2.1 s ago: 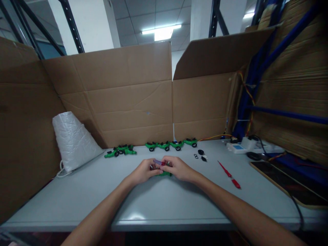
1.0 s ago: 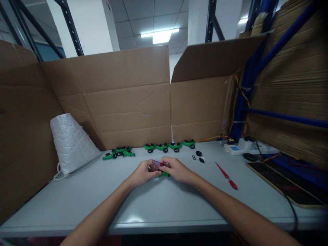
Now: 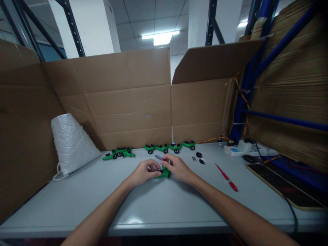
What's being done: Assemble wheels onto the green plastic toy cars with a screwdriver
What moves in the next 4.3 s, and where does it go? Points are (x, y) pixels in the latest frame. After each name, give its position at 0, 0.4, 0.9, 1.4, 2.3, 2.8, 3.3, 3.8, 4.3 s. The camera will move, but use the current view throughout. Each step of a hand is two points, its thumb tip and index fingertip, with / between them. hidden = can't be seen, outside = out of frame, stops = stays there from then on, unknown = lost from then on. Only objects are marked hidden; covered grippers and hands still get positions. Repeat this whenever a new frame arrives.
purple-handled screwdriver: (162, 159) (165, 152) (166, 154) (165, 163) (164, 165) (166, 165) (166, 167) (168, 168) (168, 164)
left hand: (162, 174)/(160, 170) (163, 172)/(161, 171) (160, 174)/(160, 170) (160, 174)/(158, 173) (162, 179)/(157, 174) (163, 179)/(160, 174) (163, 181)/(162, 176) (164, 182)/(162, 176) (165, 177)/(161, 173)
right hand: (162, 162)/(164, 165) (166, 154)/(164, 156) (163, 159)/(164, 160) (161, 171)/(163, 172) (161, 172)/(164, 172) (162, 173)/(165, 173) (163, 175)/(168, 174) (163, 176)/(169, 174) (164, 174)/(166, 172)

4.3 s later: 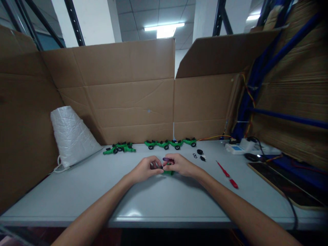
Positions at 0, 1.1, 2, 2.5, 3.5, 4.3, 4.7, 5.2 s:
purple-handled screwdriver: (168, 160) (167, 159) (173, 148) (173, 148) (170, 150) stops
left hand: (165, 172)/(161, 168) (165, 167)/(164, 167) (166, 168)/(164, 168) (167, 169)/(166, 169) (169, 171)/(167, 171) stops
right hand: (164, 169)/(166, 167) (163, 166)/(166, 166) (170, 148)/(168, 155) (169, 149)/(167, 149) (166, 151)/(166, 152) (162, 154)/(165, 159) (164, 153)/(165, 148) (166, 150)/(163, 149)

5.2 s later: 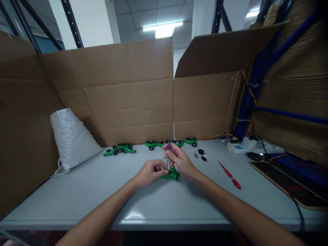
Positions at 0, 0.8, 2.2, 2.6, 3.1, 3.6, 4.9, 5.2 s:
purple-handled screwdriver: (169, 150) (165, 150) (166, 152) (167, 152) (166, 152) (167, 151) (165, 153) (162, 153)
right hand: (166, 151)/(164, 150) (166, 151)/(162, 151) (166, 150)/(162, 151) (166, 150)/(166, 151) (168, 148)/(164, 151) (168, 148)/(165, 151) (165, 152)/(164, 155) (164, 153)/(161, 156)

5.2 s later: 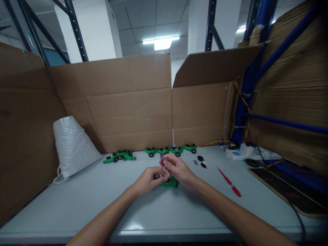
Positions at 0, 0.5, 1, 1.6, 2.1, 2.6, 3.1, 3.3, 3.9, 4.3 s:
left hand: (170, 179)/(168, 180) (170, 178)/(168, 180) (169, 178)/(167, 180) (169, 179)/(168, 180) (170, 179)/(168, 180) (170, 180)/(167, 181) (169, 185)/(166, 181) stops

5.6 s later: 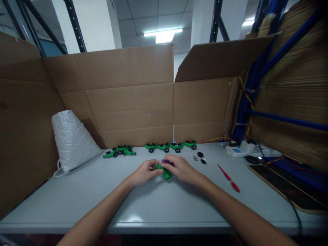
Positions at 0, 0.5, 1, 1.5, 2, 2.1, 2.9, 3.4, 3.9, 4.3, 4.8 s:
green plastic toy car body: (164, 172) (160, 165) (157, 166) (157, 167) (156, 168) (156, 168) (155, 171) (158, 168) (155, 165) stops
left hand: (164, 172)/(163, 170) (162, 161)/(160, 163) (161, 158)/(157, 162) (160, 157)/(157, 162) (160, 156)/(155, 164) (160, 156)/(155, 164) (160, 157)/(163, 165) (161, 157)/(158, 164) (159, 155)/(157, 160) stops
right hand: (163, 164)/(164, 167) (164, 162)/(164, 162) (162, 162)/(163, 162) (162, 163)/(164, 166) (161, 165)/(163, 166) (161, 165)/(163, 166) (162, 167)/(164, 167) (163, 163)/(167, 167) (162, 156)/(164, 163) (161, 160)/(165, 166) (160, 161)/(166, 166)

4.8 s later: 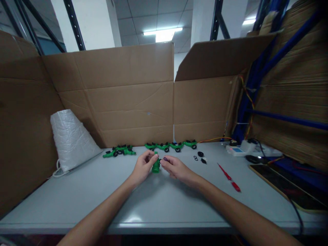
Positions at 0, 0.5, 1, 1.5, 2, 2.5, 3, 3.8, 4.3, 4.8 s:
green plastic toy car body: (156, 165) (158, 165) (157, 168) (157, 171) (163, 167) (169, 174) (172, 179) stops
purple-handled screwdriver: (167, 160) (168, 160) (168, 162) (167, 165) (172, 156) (178, 149) (172, 153) (166, 156) stops
left hand: (160, 156)/(156, 160) (160, 156)/(156, 161) (159, 157)/(156, 162) (160, 158)/(157, 164) (163, 165)/(158, 163) (168, 178)/(168, 171) (172, 184)/(170, 178) stops
right hand: (160, 161)/(166, 166) (160, 162)/(168, 165) (159, 167)/(167, 168) (160, 169)/(167, 170) (166, 155)/(169, 160) (177, 145)/(174, 152) (169, 153)/(166, 156) (166, 155)/(161, 162) (162, 158)/(165, 161) (164, 155)/(162, 158)

